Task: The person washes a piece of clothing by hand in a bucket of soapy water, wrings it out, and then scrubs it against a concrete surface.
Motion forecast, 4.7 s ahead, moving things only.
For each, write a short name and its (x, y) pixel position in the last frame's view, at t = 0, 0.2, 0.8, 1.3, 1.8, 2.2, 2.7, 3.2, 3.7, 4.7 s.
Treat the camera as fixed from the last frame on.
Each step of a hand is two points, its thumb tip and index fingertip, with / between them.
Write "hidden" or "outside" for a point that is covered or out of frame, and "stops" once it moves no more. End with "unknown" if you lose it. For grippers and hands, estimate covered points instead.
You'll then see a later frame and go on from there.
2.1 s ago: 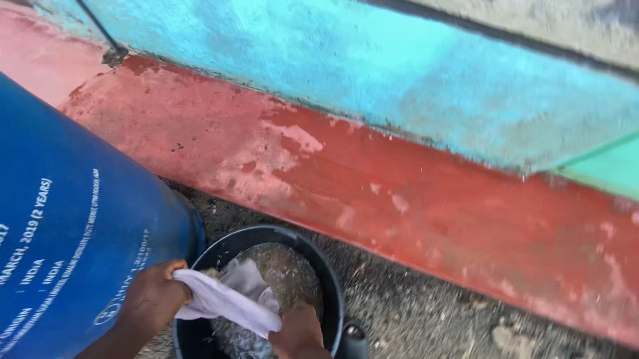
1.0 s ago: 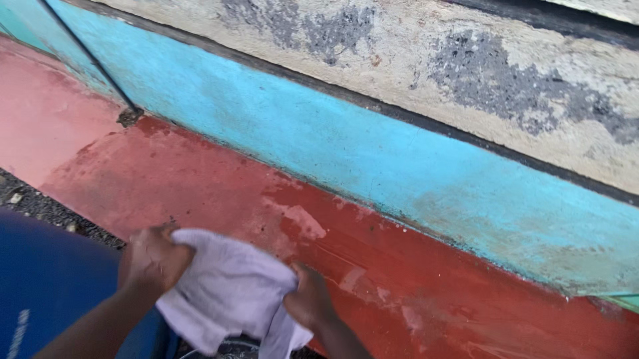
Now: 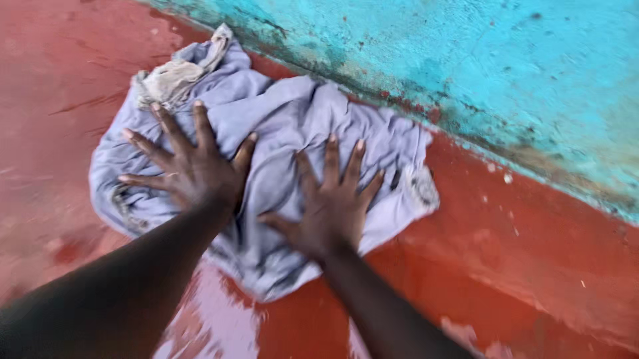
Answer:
pale lavender cloth: (265, 165) (278, 181) (255, 236) (191, 236) (329, 239) (335, 266) (625, 334) (415, 294) (358, 285) (397, 333)
left hand: (257, 146)/(203, 108) (258, 158)/(244, 110) (200, 261)/(194, 212) (178, 293)/(122, 297) (302, 293)/(285, 229) (311, 299)/(270, 289) outside/(589, 335) (380, 326)/(355, 281) (343, 323)/(302, 282) outside/(359, 346)
right hand: (260, 222)/(302, 150) (246, 236)/(284, 164) (239, 309)/(255, 258) (239, 291)/(192, 266) (338, 303)/(349, 232) (384, 335)/(355, 294) outside outside/(422, 325) outside/(390, 308) outside/(451, 354)

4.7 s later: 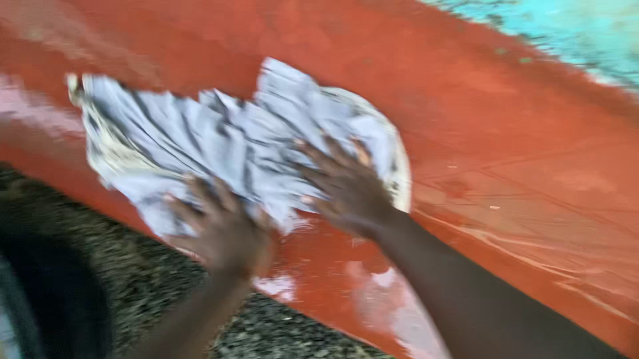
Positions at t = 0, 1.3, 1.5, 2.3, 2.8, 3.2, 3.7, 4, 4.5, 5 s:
pale lavender cloth: (240, 150) (387, 185) (482, 162) (258, 202) (515, 141) (533, 208) (365, 144) (534, 158) (561, 242) (543, 265)
left hand: (262, 202)/(214, 173) (388, 252)/(350, 213) (427, 215)/(436, 167) (242, 260)/(216, 240) (485, 180)/(477, 137) (433, 221)/(458, 191) (341, 192)/(315, 158) (533, 222)/(512, 173) (517, 297)/(535, 258) (466, 301)/(491, 262)
right hand: (305, 206)/(291, 162) (444, 239)/(444, 190) (486, 221)/(510, 178) (323, 264)/(304, 226) (545, 200)/(566, 154) (489, 239)/(529, 219) (402, 221)/(401, 179) (566, 201)/(581, 158) (548, 288)/(592, 258) (523, 328)/(551, 286)

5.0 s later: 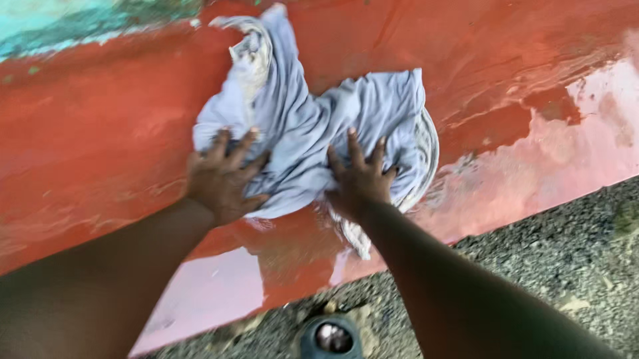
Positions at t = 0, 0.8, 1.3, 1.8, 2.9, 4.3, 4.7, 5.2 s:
pale lavender cloth: (312, 135) (199, 190) (295, 249) (233, 224) (106, 220) (159, 205) (229, 211) (394, 167)
left hand: (267, 200)/(271, 157) (209, 246)/(197, 233) (272, 262)/(269, 268) (214, 266)/(173, 215) (107, 260)/(91, 258) (136, 251)/(132, 223) (217, 252)/(212, 251) (380, 211)/(373, 205)
right hand: (328, 192)/(333, 146) (276, 210)/(250, 214) (352, 226)/(345, 228) (296, 272)/(258, 201) (165, 229)/(155, 228) (200, 225)/(190, 220) (284, 207)/(265, 207) (441, 187)/(427, 175)

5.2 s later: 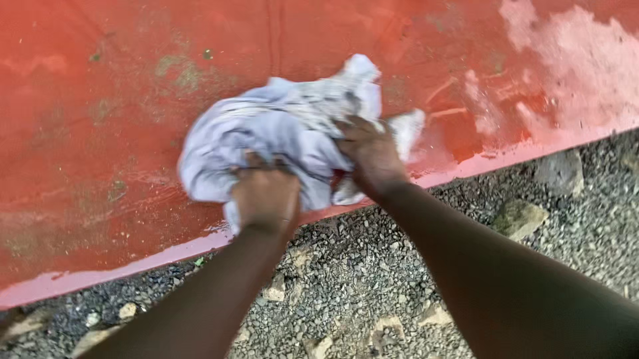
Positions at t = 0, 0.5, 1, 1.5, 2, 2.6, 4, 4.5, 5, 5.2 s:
pale lavender cloth: (295, 138) (337, 177) (157, 289) outside outside outside outside outside outside outside
left hand: (278, 186)/(275, 180) (307, 220)/(306, 207) (99, 306)/(111, 303) outside outside outside outside outside outside outside
right hand: (347, 160)/(330, 147) (371, 217)/(361, 200) (218, 297)/(215, 288) outside/(53, 347) outside outside outside outside outside outside

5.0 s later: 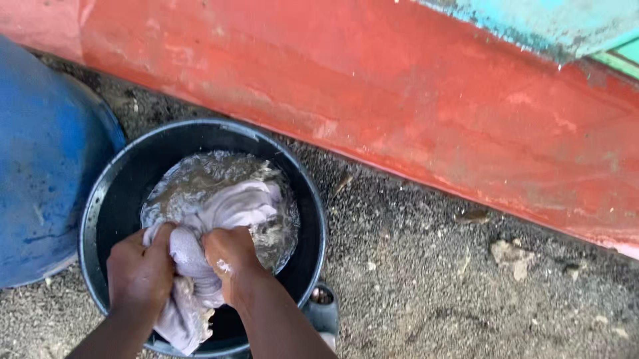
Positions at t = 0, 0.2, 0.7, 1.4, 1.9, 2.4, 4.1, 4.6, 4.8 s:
pale lavender cloth: (200, 254) (197, 253) (182, 253) (167, 273) (165, 265) (183, 254) (226, 203) (234, 218) (239, 207)
left hand: (171, 227)/(168, 239) (179, 215)/(166, 207) (163, 220)/(188, 202) (143, 256)/(124, 283) (139, 231)/(162, 233) (147, 223)/(161, 222) (237, 204)/(204, 192) (214, 208)/(206, 200) (209, 206)/(207, 203)
right hand: (209, 238)/(211, 246) (197, 245)/(195, 251) (190, 243)/(176, 244) (175, 243)/(159, 245) (117, 317)/(167, 300) (187, 264)/(196, 265) (254, 221)/(220, 192) (244, 180)/(240, 179) (254, 184)/(249, 178)

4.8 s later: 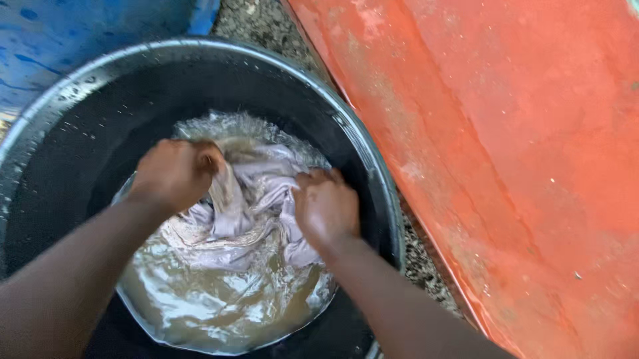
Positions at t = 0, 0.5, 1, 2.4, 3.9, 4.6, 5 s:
pale lavender cloth: (248, 204) (266, 201) (265, 184) (90, 241) hidden (15, 300) outside
left hand: (216, 171)/(220, 166) (249, 202)/(233, 174) (268, 203)/(252, 167) outside unknown
right hand: (291, 195)/(293, 183) (266, 257)/(268, 196) (274, 229)/(278, 171) (183, 335)/(216, 301) outside/(63, 326) (52, 331)/(78, 280) outside/(53, 315)

